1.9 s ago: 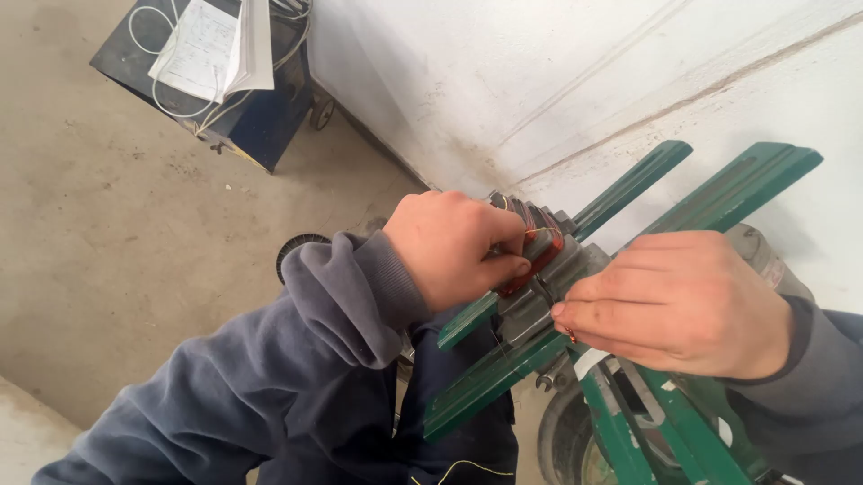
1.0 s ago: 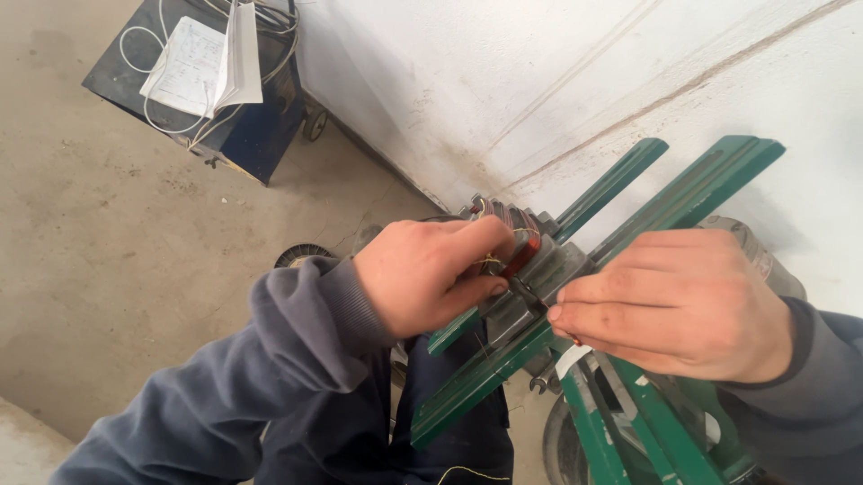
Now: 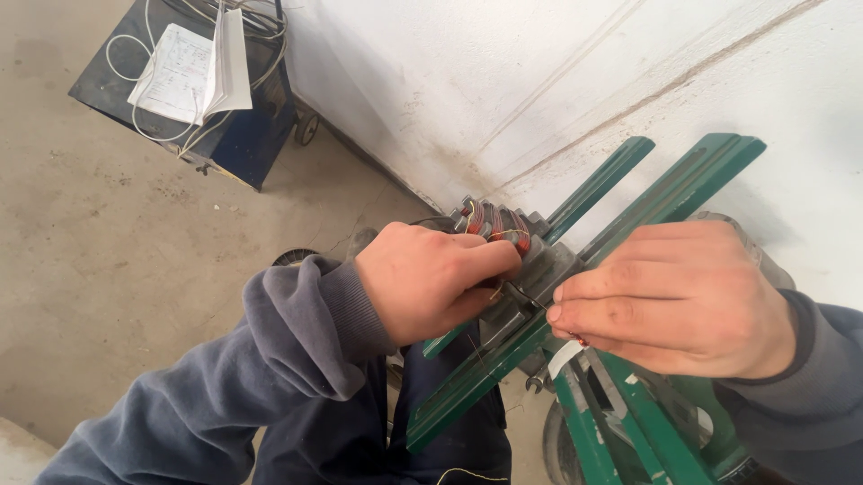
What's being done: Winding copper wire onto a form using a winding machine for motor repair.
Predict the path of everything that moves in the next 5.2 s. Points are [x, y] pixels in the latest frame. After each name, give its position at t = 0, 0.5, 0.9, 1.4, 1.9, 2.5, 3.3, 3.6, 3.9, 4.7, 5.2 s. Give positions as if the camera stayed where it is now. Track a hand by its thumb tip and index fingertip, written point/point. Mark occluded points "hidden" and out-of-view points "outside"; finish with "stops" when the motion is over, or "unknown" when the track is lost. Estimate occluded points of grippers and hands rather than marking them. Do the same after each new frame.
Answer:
yellow tie string: [500, 283] [504, 277] [484, 262] [475, 273] [485, 265] [480, 273] [511, 286] [515, 275] [510, 269] [517, 280] [532, 272]
left hand: [488, 297]/[506, 266] [495, 297]/[498, 282] [476, 276]/[476, 267] [464, 283]/[462, 273] [479, 293]/[481, 277] [411, 296]/[409, 279] [500, 299]/[504, 286] [494, 292]/[501, 288] [489, 273]/[494, 264] [491, 289]/[514, 289] [477, 324]/[492, 313]
right hand: [572, 337]/[557, 315] [580, 337]/[571, 313] [730, 435]/[738, 411] [789, 469]/[786, 430] [498, 292]/[507, 274] [550, 286]/[546, 274] [535, 307]/[536, 286] [535, 287]/[517, 259] [528, 292]/[535, 286] [531, 282]/[533, 272] [572, 225]/[585, 226]

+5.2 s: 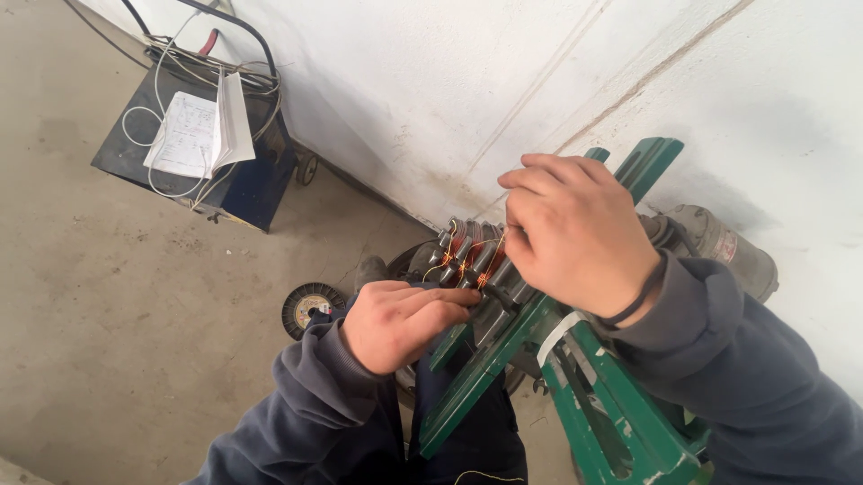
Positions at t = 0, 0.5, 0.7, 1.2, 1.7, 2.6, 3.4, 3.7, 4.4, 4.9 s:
green winding frame with stepped form and copper coils: [507, 307] [507, 307] [507, 307] [507, 307] [507, 307] [507, 307] [507, 307] [507, 307] [507, 307] [503, 271]
yellow tie string: [485, 273] [479, 278] [472, 283] [471, 282] [471, 284] [470, 279] [464, 273] [468, 273] [492, 275] [522, 285]
left hand: [445, 327]/[455, 315] [464, 285]/[464, 275] [475, 287]/[475, 272] [464, 283]/[469, 252] [460, 283]/[459, 277] [454, 285]/[454, 281] [444, 293]/[454, 284] [448, 297]/[454, 290] [435, 319]/[453, 316] [416, 342]/[419, 333]
right hand: [513, 227]/[525, 226] [493, 264]/[501, 251] [492, 287]/[493, 279] [491, 280]/[488, 272] [496, 285]/[494, 280] [488, 281]/[493, 275] [476, 270]/[455, 254] [482, 279]/[481, 269] [508, 234]/[521, 227] [704, 319]/[715, 313]

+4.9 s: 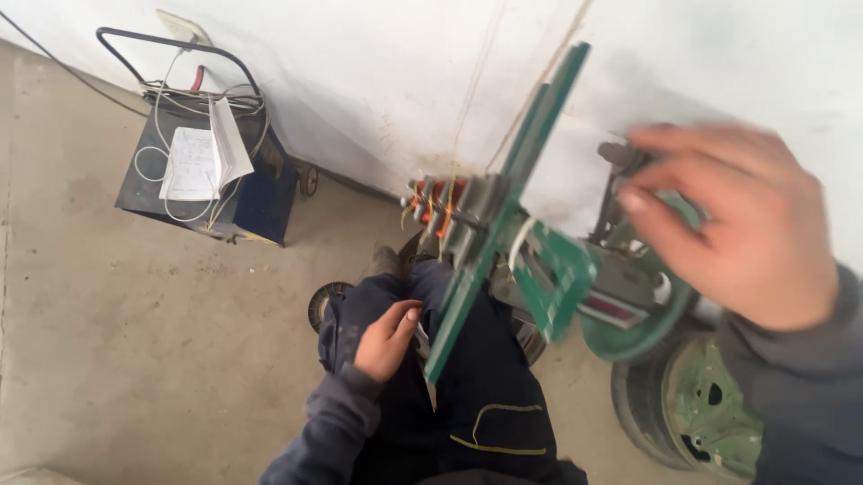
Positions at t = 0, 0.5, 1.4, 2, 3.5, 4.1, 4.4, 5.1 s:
green winding frame with stepped form and copper coils: [485, 229] [488, 201] [505, 277] [489, 264] [428, 284] stops
yellow tie string: [496, 407] [496, 407] [494, 415] [485, 439] [384, 282] [390, 283] [389, 273] [393, 269]
left hand: [415, 312]/[419, 305] [419, 350]/[424, 339] [450, 408]/[481, 402] [477, 439]/[480, 424] [369, 312]/[357, 309] [376, 306]/[363, 305] [386, 289]/[358, 267] [392, 298]/[389, 254]
right hand: [628, 202]/[640, 195] [661, 455]/[659, 441] [533, 441]/[531, 420] [483, 451]/[485, 441] [441, 409]/[440, 389] [442, 402]/[439, 384] [447, 406]/[446, 387] [463, 418]/[466, 397]

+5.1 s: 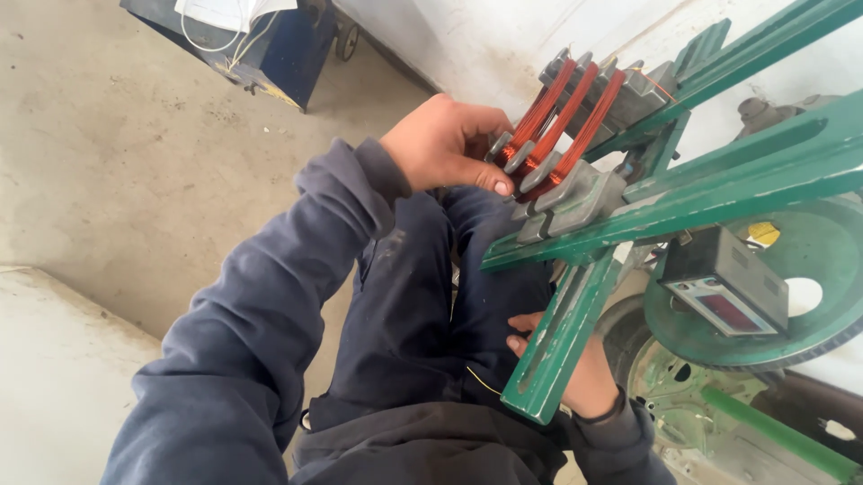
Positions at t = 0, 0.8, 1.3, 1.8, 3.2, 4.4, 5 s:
yellow tie string: [506, 163] [508, 160] [532, 140] [528, 144] [525, 125] [545, 115] [532, 131]
left hand: [505, 194]/[515, 143] [502, 166]/[498, 150] [526, 145]/[514, 155] [519, 153]/[521, 163] [516, 135]/[517, 127] [514, 116]/[526, 132] [524, 140]/[536, 129]
right hand: [512, 340]/[519, 321] [537, 356]/[515, 318] [579, 362]/[570, 282] [741, 196]/[726, 156] [559, 129]/[561, 105] [586, 121]/[586, 107] [580, 87]/[550, 45]

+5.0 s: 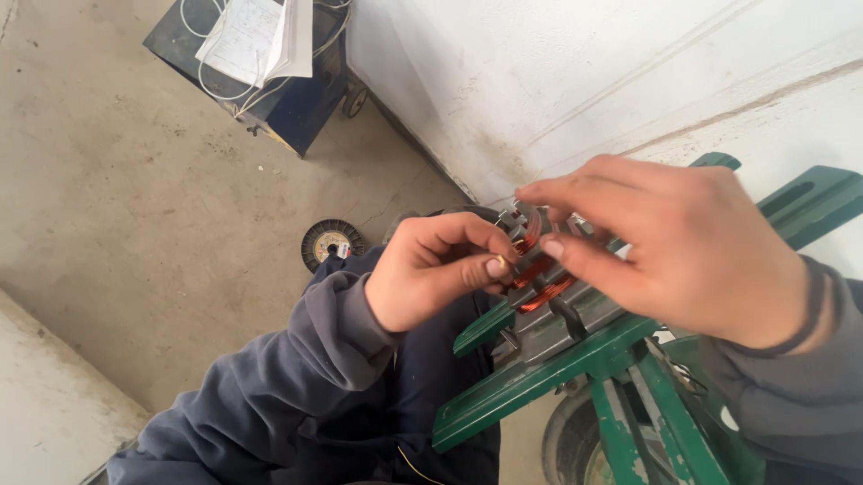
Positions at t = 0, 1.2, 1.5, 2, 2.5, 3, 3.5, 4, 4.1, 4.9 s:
left hand: [497, 267]/[510, 258] [487, 273]/[495, 272] [478, 289]/[489, 282] [470, 274]/[468, 275] [512, 264]/[507, 232] [499, 263]/[499, 245] [489, 257]/[486, 248] [487, 266]/[490, 249] [486, 275]/[495, 256] [490, 287]/[516, 273]
right hand: [548, 251]/[526, 208] [516, 268]/[512, 253] [529, 245]/[546, 243] [551, 212]/[577, 221] [534, 267]/[554, 264] [531, 260]/[528, 233] [525, 252]/[535, 242] [518, 262]/[539, 256] [518, 260]/[532, 249] [539, 236]/[552, 235]

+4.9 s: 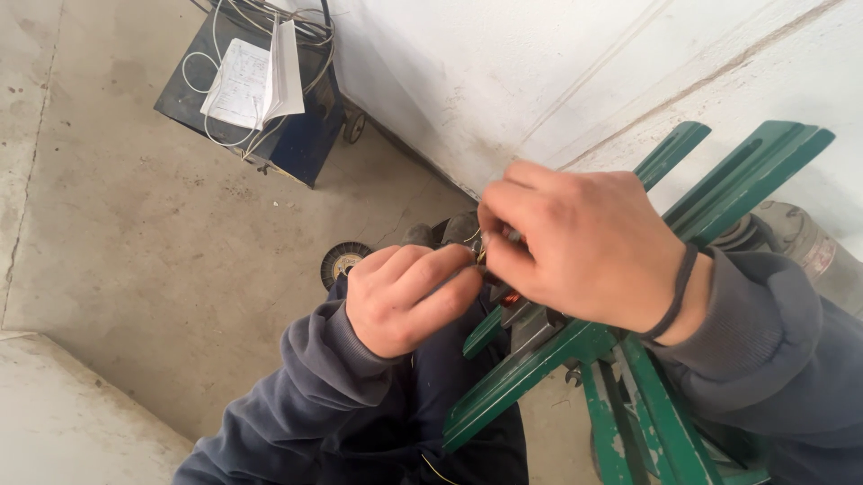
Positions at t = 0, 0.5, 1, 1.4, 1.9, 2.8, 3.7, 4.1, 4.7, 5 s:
yellow tie string: [480, 253] [489, 238] [473, 226] [473, 226] hidden hidden hidden hidden hidden hidden
yellow tie string: [437, 470] [437, 470] [437, 470] outside outside outside outside outside [536, 482] [538, 484]
left hand: [459, 290]/[476, 273] [454, 303]/[458, 284] [428, 455]/[421, 446] outside outside/[516, 474] outside/[529, 479] [519, 461]/[507, 471] [523, 470]/[513, 465] [519, 457]/[506, 459] [521, 464]/[507, 463]
right hand: [492, 234]/[505, 231] [514, 189]/[534, 177] unknown

